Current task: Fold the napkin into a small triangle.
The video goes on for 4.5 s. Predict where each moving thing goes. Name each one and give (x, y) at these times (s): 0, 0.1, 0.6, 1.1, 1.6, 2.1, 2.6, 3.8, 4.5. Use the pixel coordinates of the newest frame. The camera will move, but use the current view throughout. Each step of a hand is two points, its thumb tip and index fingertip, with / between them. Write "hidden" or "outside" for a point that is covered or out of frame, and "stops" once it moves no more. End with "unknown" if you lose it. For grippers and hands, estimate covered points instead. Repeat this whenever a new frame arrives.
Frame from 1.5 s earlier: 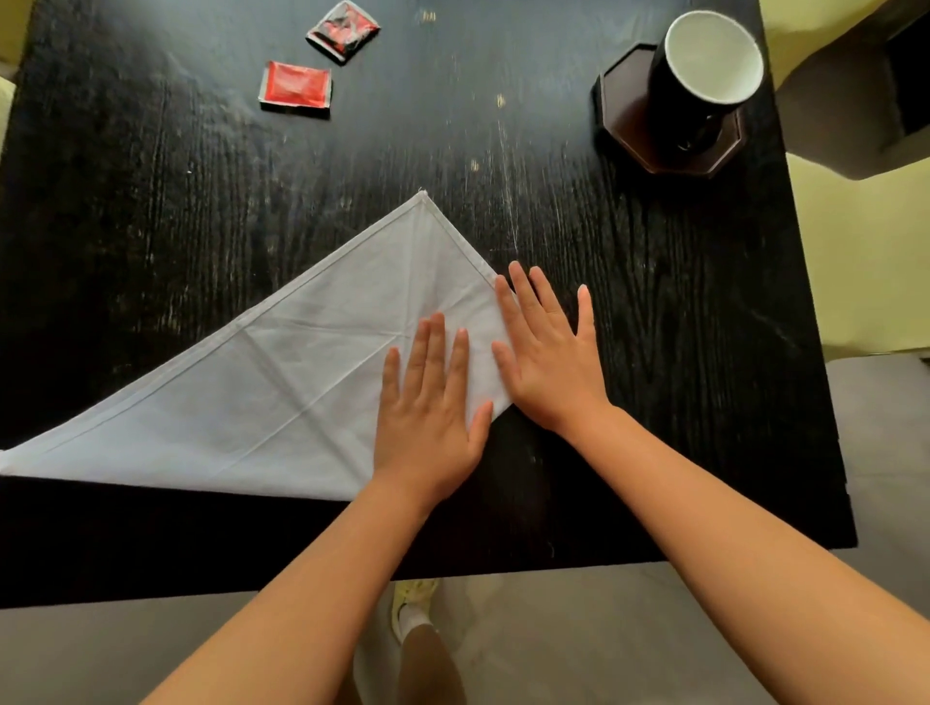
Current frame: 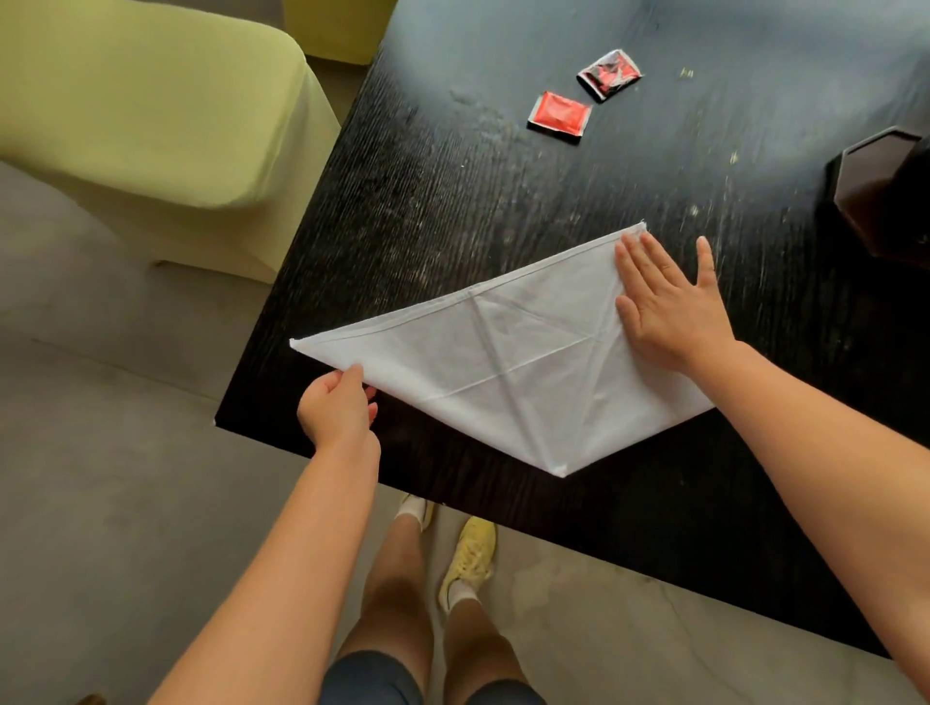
white cloth napkin: (523, 349) (523, 349) (537, 345) (584, 344) (589, 334) (589, 333) (587, 334) stops
left hand: (354, 367)/(358, 366) (357, 366)/(359, 358) (392, 283)/(422, 298) (503, 279)/(536, 257) (544, 399)/(561, 346) (559, 411)/(561, 363) (570, 424)/(574, 371) (553, 496)/(594, 441) (520, 329)/(495, 271)
right hand: (622, 290)/(624, 242) (624, 293)/(623, 242) (581, 273)/(594, 202) (596, 247)/(573, 259) (635, 251)/(632, 263) (648, 229)/(654, 216) (637, 240)/(638, 229) (594, 277)/(601, 226) (593, 277)/(601, 224)

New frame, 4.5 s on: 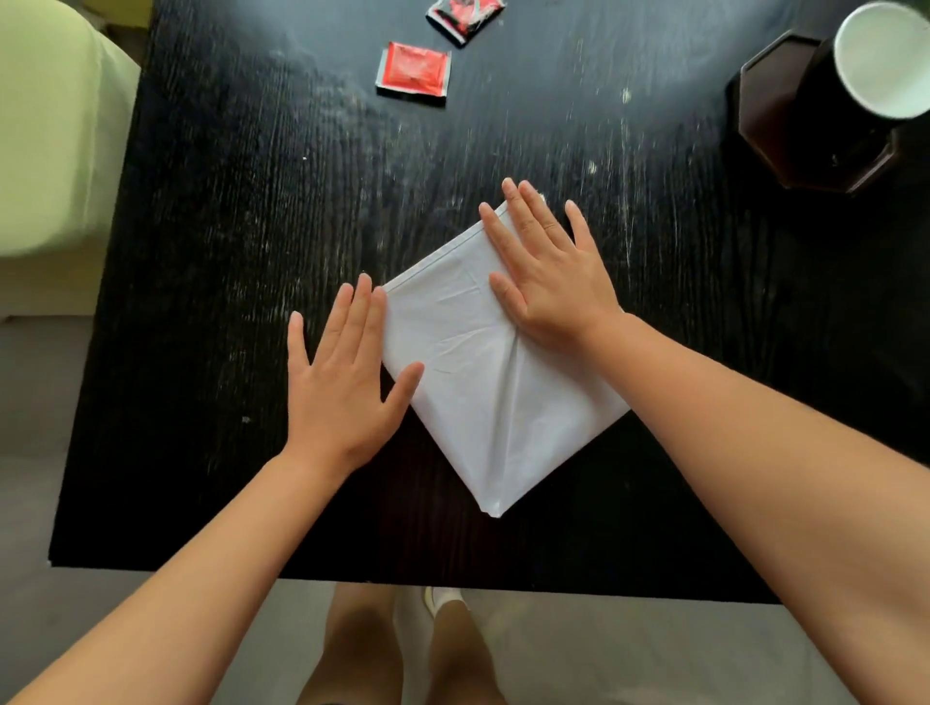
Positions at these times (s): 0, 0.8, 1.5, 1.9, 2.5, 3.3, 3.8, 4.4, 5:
white cloth napkin: (497, 349) (508, 352) (514, 321) outside (523, 352) (495, 331) (510, 335) (514, 339) (518, 314)
left hand: (414, 357)/(373, 289) (422, 276)/(419, 266) (438, 253)/(441, 251) outside (463, 371)/(463, 298) (530, 456)/(539, 376) (426, 459)/(461, 406) (440, 411)/(461, 404) (450, 356)/(432, 374)
right hand: (492, 271)/(489, 205) (602, 303)/(609, 293) (589, 257)/(585, 253) outside (579, 380)/(591, 309) (510, 241)/(509, 181) (552, 407)/(538, 372) (566, 419)/(550, 415) (568, 392)/(553, 346)

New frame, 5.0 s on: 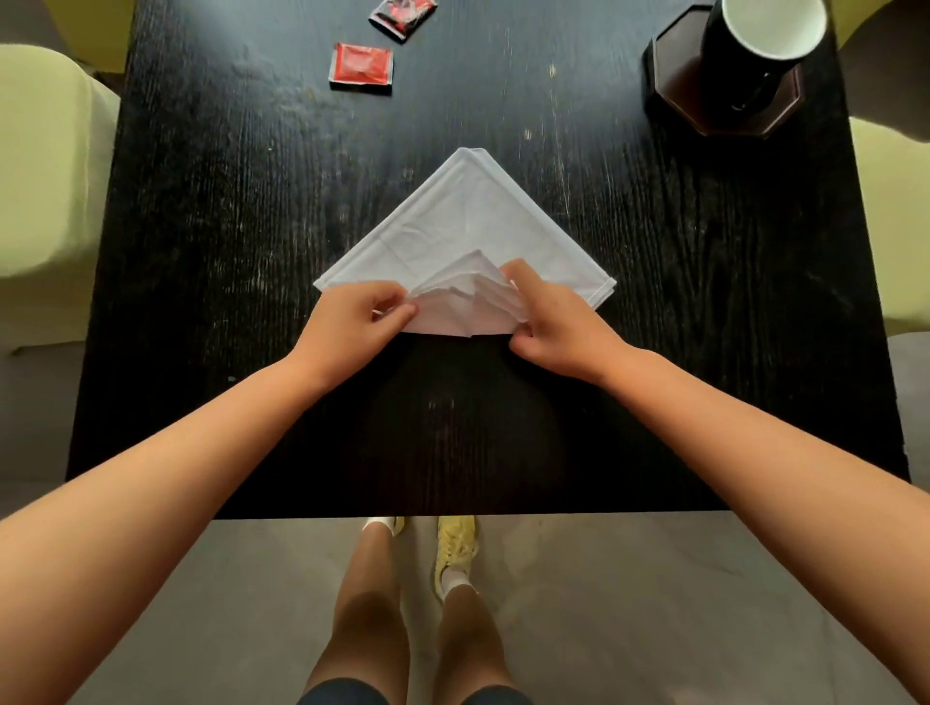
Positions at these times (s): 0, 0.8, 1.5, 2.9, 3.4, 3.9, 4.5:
white cloth napkin: (468, 262) (471, 246) (469, 217) (471, 219) (483, 224) (477, 221) (420, 169)
left hand: (410, 305)/(396, 323) (402, 279)/(386, 295) (400, 191)/(396, 200) (418, 235)/(412, 178) (506, 233)/(502, 177) (491, 274)/(476, 210) (457, 228)/(465, 201)
right hand: (522, 330)/(503, 290) (526, 289)/(527, 297) (526, 197)/(536, 194) (522, 241)/(551, 191) (529, 242)/(554, 188) (576, 269)/(602, 245) (455, 157)/(446, 198)

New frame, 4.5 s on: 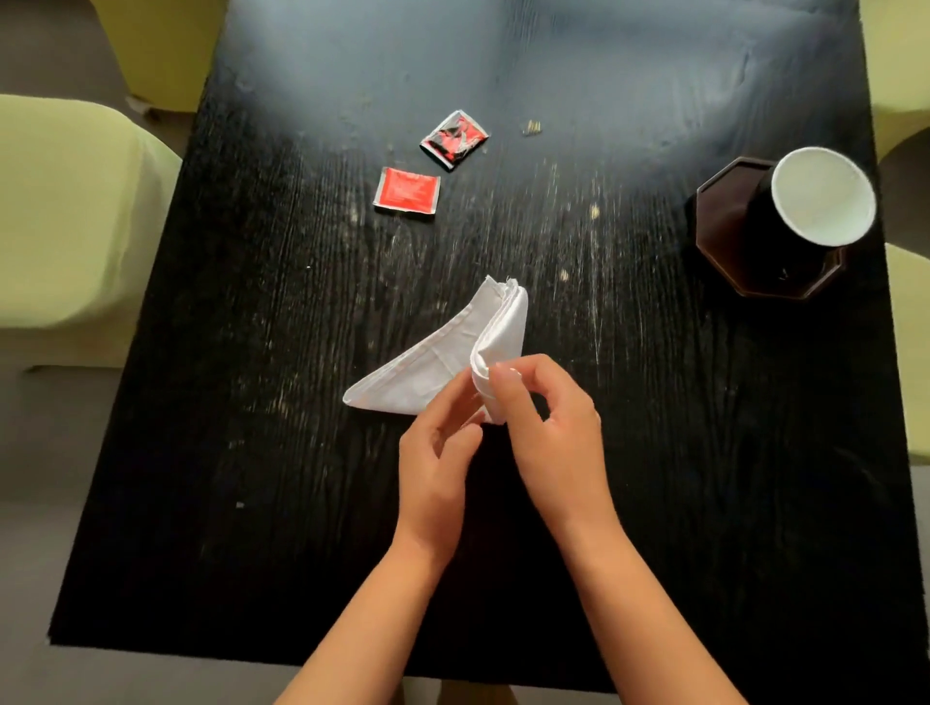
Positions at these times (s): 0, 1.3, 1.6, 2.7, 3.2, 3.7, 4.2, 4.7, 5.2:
white cloth napkin: (458, 360) (447, 372) (454, 374) (453, 360) (452, 370) (451, 368) (446, 370) (444, 341) (604, 353)
left hand: (488, 421)/(498, 376) (375, 374)/(377, 351) (364, 341)/(372, 331) (481, 390)/(473, 332) (451, 387)/(419, 311) (364, 383)/(320, 373) (392, 377)/(385, 371) (375, 330)/(387, 324) (484, 305)/(493, 289)
right hand: (496, 367)/(481, 387) (500, 335)/(500, 322) (517, 315)/(525, 336) (492, 340)/(491, 289) (473, 357)/(487, 287) (540, 346)/(569, 334) (502, 357)/(515, 352) (504, 332)/(501, 315) (720, 356)/(709, 337)

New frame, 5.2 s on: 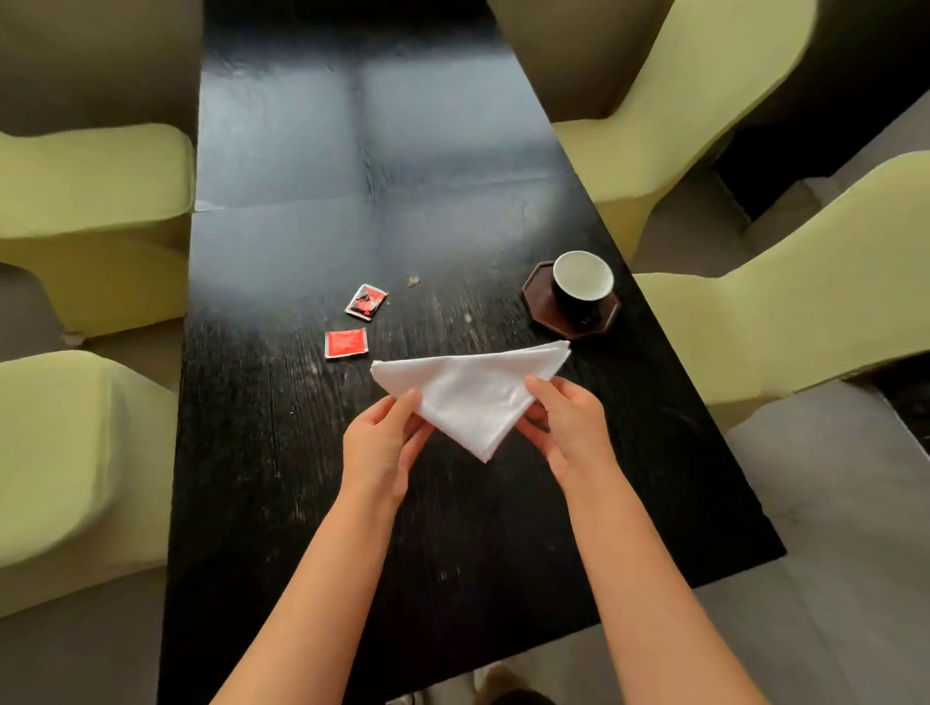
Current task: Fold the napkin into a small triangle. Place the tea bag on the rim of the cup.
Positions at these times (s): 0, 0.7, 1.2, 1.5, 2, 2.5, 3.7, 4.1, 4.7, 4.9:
white cloth napkin: (475, 392) (628, 371) (608, 371) (604, 373) (608, 368) (613, 366) stops
red tea bag packet: (346, 343) (346, 343) (346, 343) (346, 343) (346, 343) (346, 343) (346, 343) (351, 342) (358, 361) (354, 369)
red and black patterned tea bag packet: (366, 302) (366, 302) (366, 302) (366, 302) (366, 302) (366, 302) (366, 302) (365, 302) (371, 324) (380, 324)
left hand: (415, 391)/(417, 382) (582, 376)/(575, 373) (570, 371)/(573, 368) (564, 374)/(566, 371) (616, 397)/(603, 358) (620, 387)/(596, 352) (346, 327)/(326, 326) (333, 324)/(328, 319) (348, 347)/(345, 335) (351, 360)/(339, 338)
right hand: (526, 377)/(520, 370) (671, 350)/(658, 347) (641, 363)/(633, 362) (636, 366)/(633, 364) (624, 394)/(622, 355) (621, 380)/(614, 348) (399, 304)/(392, 281) (382, 308)/(367, 288) (375, 306)/(358, 303) (379, 309)/(367, 300)

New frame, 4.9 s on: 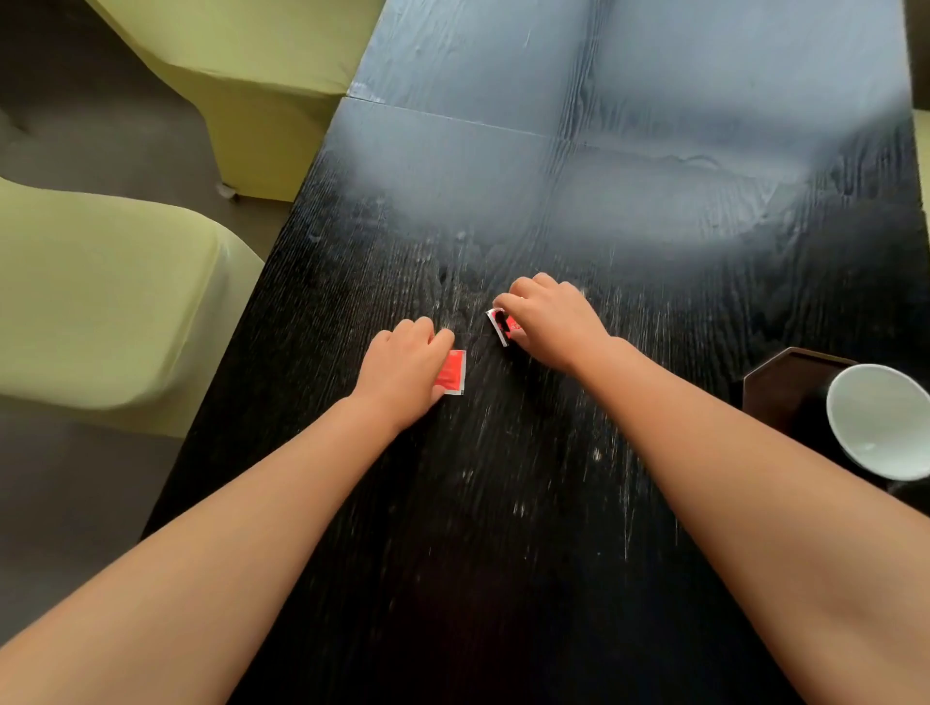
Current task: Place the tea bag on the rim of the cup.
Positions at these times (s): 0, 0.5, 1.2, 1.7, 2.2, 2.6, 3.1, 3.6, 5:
red tea bag packet: (449, 371) (424, 375) (400, 407) (477, 415) (502, 449) hidden hidden hidden hidden
red and black patterned tea bag packet: (506, 324) (527, 342) (529, 397) (558, 381) (515, 433) (547, 461) (584, 495) (861, 513) (760, 339)
left hand: (445, 378)/(443, 342) (419, 369)/(431, 375) (378, 428)/(400, 427) (464, 485)/(475, 462) (488, 571)/(509, 562) (545, 664)/outside (569, 676)/(584, 678) outside (803, 336)/(800, 341)
right hand: (513, 321)/(502, 300) (537, 338)/(535, 319) (536, 425)/(554, 395) (573, 442)/(598, 412) (524, 549)/(566, 509) (628, 638)/(641, 632) outside outside (860, 352)/(877, 354)

